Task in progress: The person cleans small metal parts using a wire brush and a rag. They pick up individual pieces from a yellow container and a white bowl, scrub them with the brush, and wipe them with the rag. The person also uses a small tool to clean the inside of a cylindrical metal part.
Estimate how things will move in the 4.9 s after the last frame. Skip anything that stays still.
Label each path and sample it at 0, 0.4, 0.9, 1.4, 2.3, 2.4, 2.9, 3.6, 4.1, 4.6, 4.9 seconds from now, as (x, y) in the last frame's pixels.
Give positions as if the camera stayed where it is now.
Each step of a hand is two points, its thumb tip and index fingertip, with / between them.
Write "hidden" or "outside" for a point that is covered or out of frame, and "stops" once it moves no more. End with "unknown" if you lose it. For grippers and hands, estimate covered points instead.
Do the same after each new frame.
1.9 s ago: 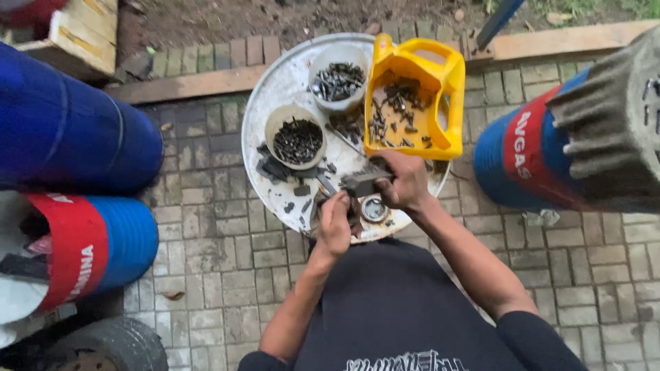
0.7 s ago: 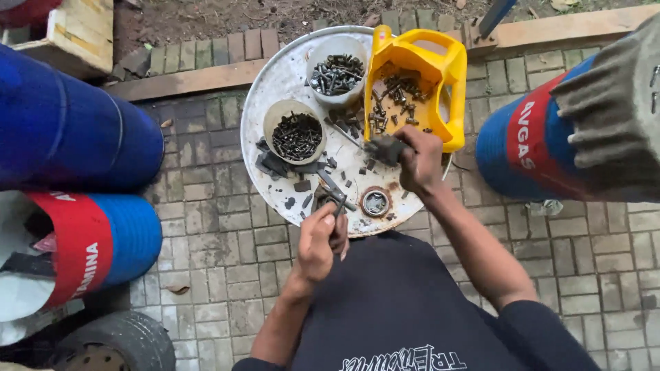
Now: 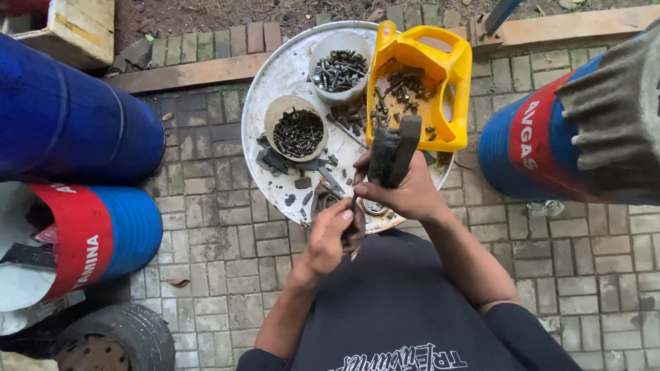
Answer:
dark wire brush: (394, 157) (382, 176) (385, 164) (385, 153) (387, 158) (388, 159) (385, 174) (377, 186) (386, 173) (382, 165) (386, 171)
small dark metal bolt: (353, 203) (351, 195) (349, 188) (351, 192) (356, 205) (356, 205) (351, 194) (350, 201) (337, 201) (338, 212) (347, 203)
left hand: (350, 208)/(363, 226) (352, 195)/(351, 222) (345, 198)/(353, 220) (348, 202)/(360, 227) (351, 211)/(359, 234) (350, 211)/(361, 232) (349, 206)/(362, 229) (342, 202)/(358, 226) (329, 211)/(341, 234) (336, 216)/(340, 249) (339, 210)/(349, 238)
right hand: (351, 190)/(354, 167) (385, 181)/(373, 145) (385, 168)/(377, 139) (385, 157)/(380, 134) (354, 194)/(362, 175) (354, 195)/(359, 178) (406, 169)/(379, 182) (405, 194)/(370, 167) (399, 168)/(382, 146) (389, 163)/(386, 145) (368, 202)/(386, 181)

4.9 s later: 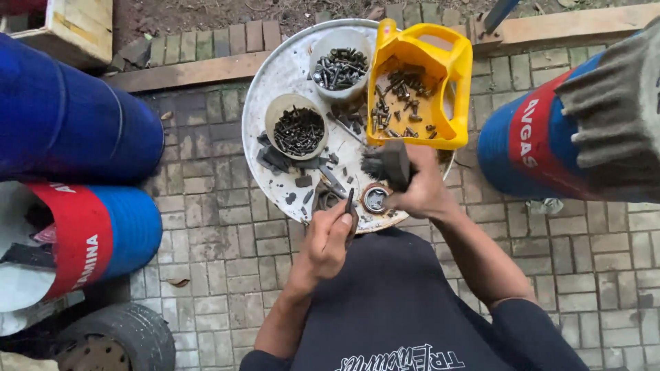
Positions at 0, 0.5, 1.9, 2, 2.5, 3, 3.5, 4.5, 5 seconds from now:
dark wire brush: (392, 166) (391, 151) (368, 187) (369, 187) (359, 153) stops
dirty grey-brown rag: (326, 197) (326, 197) (326, 197) (326, 197) (326, 197) (308, 227) (98, 201) outside hidden
small dark metal bolt: (350, 200) (352, 204) (346, 212) (346, 212) (314, 203) (306, 206) (292, 199) (254, 179) hidden
left hand: (342, 206)/(351, 234) (347, 208)/(353, 231) (334, 200)/(351, 223) (344, 220)/(356, 247) (310, 214)/(318, 230) (306, 211)/(311, 210) (300, 200)/(300, 200) (254, 182)/(260, 180) (260, 175)/(262, 174)
right hand: (371, 198)/(388, 177) (353, 193)/(355, 176) (385, 197)/(362, 165) (389, 201)/(363, 167) (362, 170)/(371, 149) (321, 195)/(323, 190) (303, 207)/(315, 209) (258, 183)/(257, 187) (260, 178)/(256, 171)

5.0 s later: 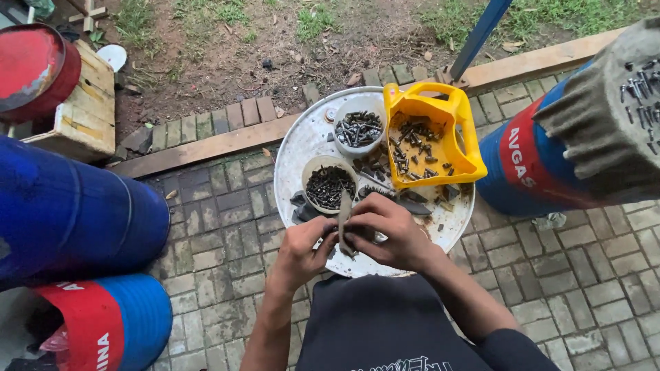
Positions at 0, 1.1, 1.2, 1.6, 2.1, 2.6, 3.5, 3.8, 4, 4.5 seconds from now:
dirty grey-brown rag: (348, 222) (340, 282) (341, 286) (346, 287) (373, 302) (372, 294) (378, 254) (367, 276) (358, 267) (362, 278)
left hand: (343, 231)/(344, 230) (349, 243)/(342, 233) (348, 243)/(341, 234) (340, 230)/(338, 240) (349, 250)/(346, 249) (346, 248)/(344, 238) (331, 248)/(337, 258) (348, 257)/(353, 257) (355, 259)/(359, 257) (357, 260)/(357, 260)
right hand: (349, 233)/(346, 227) (352, 230)/(355, 249) (351, 230)/(354, 247) (351, 233)/(350, 231) (355, 241)/(375, 256) (353, 240)/(373, 264) (389, 232)/(382, 243) (370, 258)/(366, 270) (366, 263)/(359, 261) (365, 250)/(365, 271)

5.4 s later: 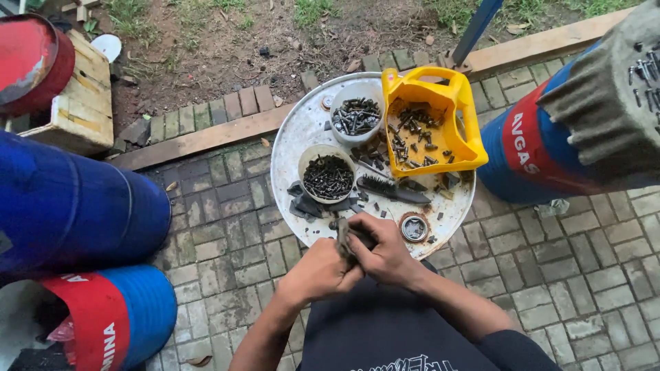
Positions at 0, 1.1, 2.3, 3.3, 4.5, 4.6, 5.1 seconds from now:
dark wire brush: (394, 191) (394, 191) (394, 191) (394, 191) (400, 189) (406, 193) (457, 208)
dirty grey-brown rag: (351, 239) (381, 195) (370, 264) (368, 235) (351, 232) stops
small dark metal bolt: hidden hidden (353, 231) hidden (385, 245) (394, 243) (407, 230)
left hand: (364, 260)/(339, 273) (376, 271)/(382, 236) (351, 234)/(354, 223) (360, 245)/(361, 240) (382, 251)/(401, 258) (391, 250)/(406, 257) (405, 235)/(412, 237)
right hand: (347, 233)/(342, 230) (392, 172)/(384, 174) (362, 240)/(353, 241) (365, 248)/(364, 240) (404, 201)/(409, 184) (402, 198)/(413, 187) (451, 203)/(424, 206)

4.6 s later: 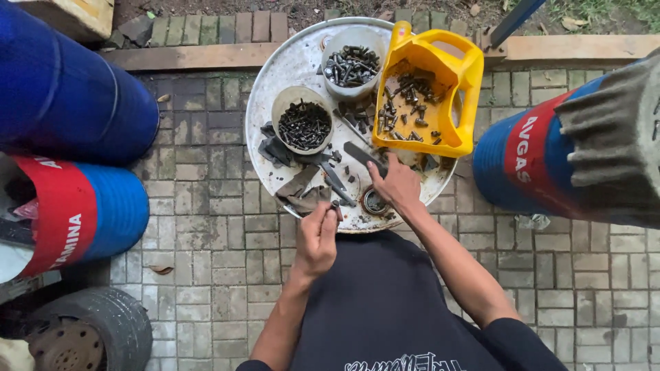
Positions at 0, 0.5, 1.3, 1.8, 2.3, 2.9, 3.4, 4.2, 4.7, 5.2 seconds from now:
dark wire brush: (368, 160) (386, 182) (384, 178) (362, 146) (349, 115) (350, 203) (372, 153) (380, 207) (378, 209) (378, 174)
small dark metal bolt: (334, 205) (344, 194) (335, 199) (309, 192) (326, 187) (326, 183) (318, 185) (333, 225) (327, 212) (331, 189)
left hand: (328, 211)/(342, 222) (338, 199)/(348, 203) (326, 195)/(331, 227) (296, 191)/(305, 225) (314, 190)/(322, 219) (316, 179)/(327, 208) (303, 192)/(312, 221) (321, 225)/(333, 241) (318, 209)/(325, 226) (323, 191)/(340, 206)
right hand: (370, 166)/(386, 159) (401, 180)/(378, 177) (405, 197)/(381, 159) (383, 161)/(375, 148) (321, 194)/(336, 180) (381, 212)/(359, 188) (399, 176)/(373, 156) (419, 234)/(373, 184) (409, 234)/(375, 182) (384, 175)/(381, 159)

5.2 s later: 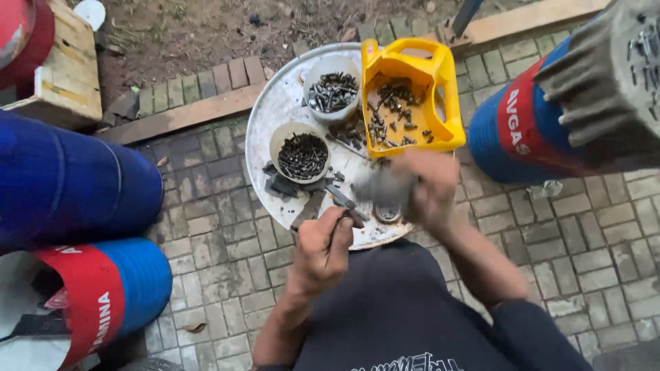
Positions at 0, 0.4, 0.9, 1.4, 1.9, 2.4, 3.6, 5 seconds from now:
dark wire brush: (388, 190) (380, 191) (377, 183) (355, 169) (336, 182) stops
dirty grey-brown rag: (310, 209) (310, 209) (310, 209) (310, 209) (312, 196) (294, 209) (289, 236) (277, 256)
small dark metal bolt: (348, 213) (345, 224) (343, 236) (294, 212) (303, 209) hidden hidden hidden
left hand: (341, 217)/(359, 226) (354, 226)/(368, 251) (340, 243)/(350, 254) (295, 216)/(309, 209) (293, 213)/(309, 214) (311, 219)/(310, 232) (298, 245)/(300, 243) (294, 250)/(304, 253)
right hand: (391, 186)/(384, 171) (395, 196)/(379, 169) (394, 194)/(367, 169) (357, 189)/(363, 170) (326, 203)/(332, 206) (319, 207)/(321, 211) (308, 224)/(311, 213) (303, 255)/(305, 253)

